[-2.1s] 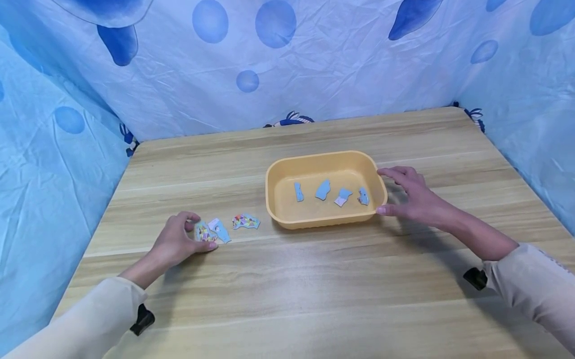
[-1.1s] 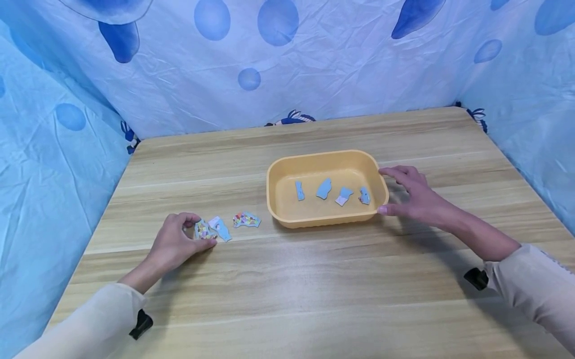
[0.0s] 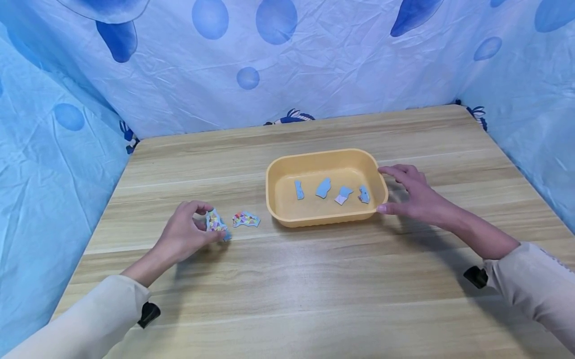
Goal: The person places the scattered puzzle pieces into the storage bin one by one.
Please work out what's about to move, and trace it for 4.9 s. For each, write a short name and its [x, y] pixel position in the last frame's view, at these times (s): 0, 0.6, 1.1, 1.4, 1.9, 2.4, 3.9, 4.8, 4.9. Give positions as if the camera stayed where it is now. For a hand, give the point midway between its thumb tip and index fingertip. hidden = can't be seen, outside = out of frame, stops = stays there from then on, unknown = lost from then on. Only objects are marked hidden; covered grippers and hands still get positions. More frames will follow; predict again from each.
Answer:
colorful patterned puzzle piece: [215, 222] [226, 215] [236, 208] [241, 203] [254, 194] [266, 187] [292, 190] [292, 207] [292, 207]
left hand: [211, 222] [223, 217] [234, 209] [239, 205] [253, 195] [265, 189] [291, 193] stops

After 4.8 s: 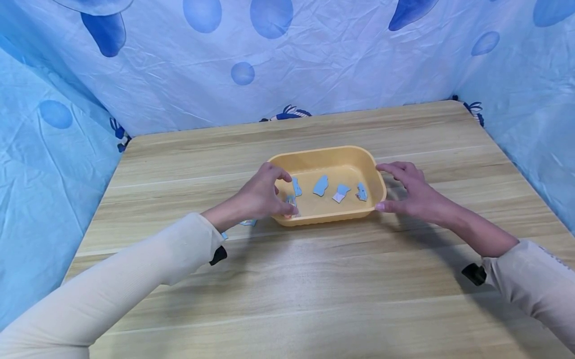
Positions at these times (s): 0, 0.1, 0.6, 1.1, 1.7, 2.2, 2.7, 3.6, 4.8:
blue and white puzzle piece: [225, 235] [225, 235] [225, 235] [225, 235] [225, 235] [225, 235] [225, 235] [225, 235] [213, 229]
left hand: [289, 197] [289, 194] [271, 186] [254, 190] [237, 204] [226, 212] [218, 218] [209, 224] [211, 227]

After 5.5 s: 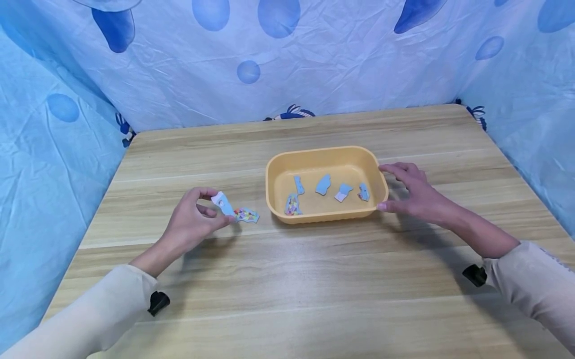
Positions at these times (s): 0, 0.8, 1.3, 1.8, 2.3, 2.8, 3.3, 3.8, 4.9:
blue and white puzzle piece: [224, 204] [241, 184] [265, 179] [282, 178] [297, 183] [310, 192] [312, 202] stops
left hand: [217, 206] [236, 185] [260, 180] [278, 180] [293, 184] [307, 195] [310, 194] [298, 184] [246, 169]

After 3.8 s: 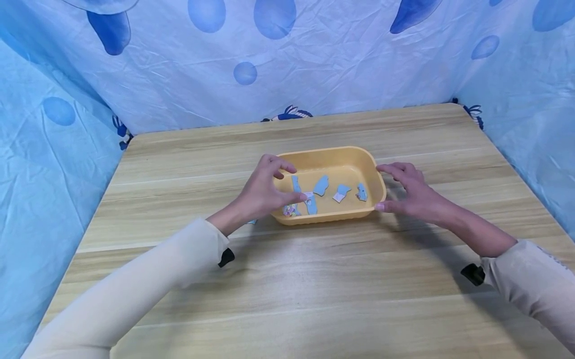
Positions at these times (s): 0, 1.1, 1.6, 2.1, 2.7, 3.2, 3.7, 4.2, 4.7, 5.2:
left hand: [295, 185] [243, 170] [233, 186] [233, 202] [236, 216] [235, 223] [235, 225] [240, 228] [238, 227] [237, 212]

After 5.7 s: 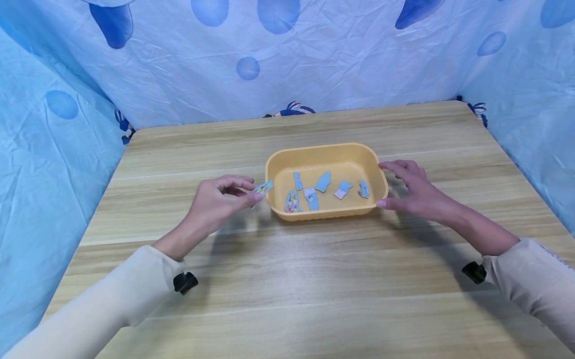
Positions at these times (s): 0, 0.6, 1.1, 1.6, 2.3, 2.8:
colorful patterned puzzle piece: [261, 188] [280, 184] [306, 182] [320, 194] [322, 205] [322, 205]
left hand: [250, 194] [270, 186] [296, 186] [310, 197] [325, 195] [322, 194]

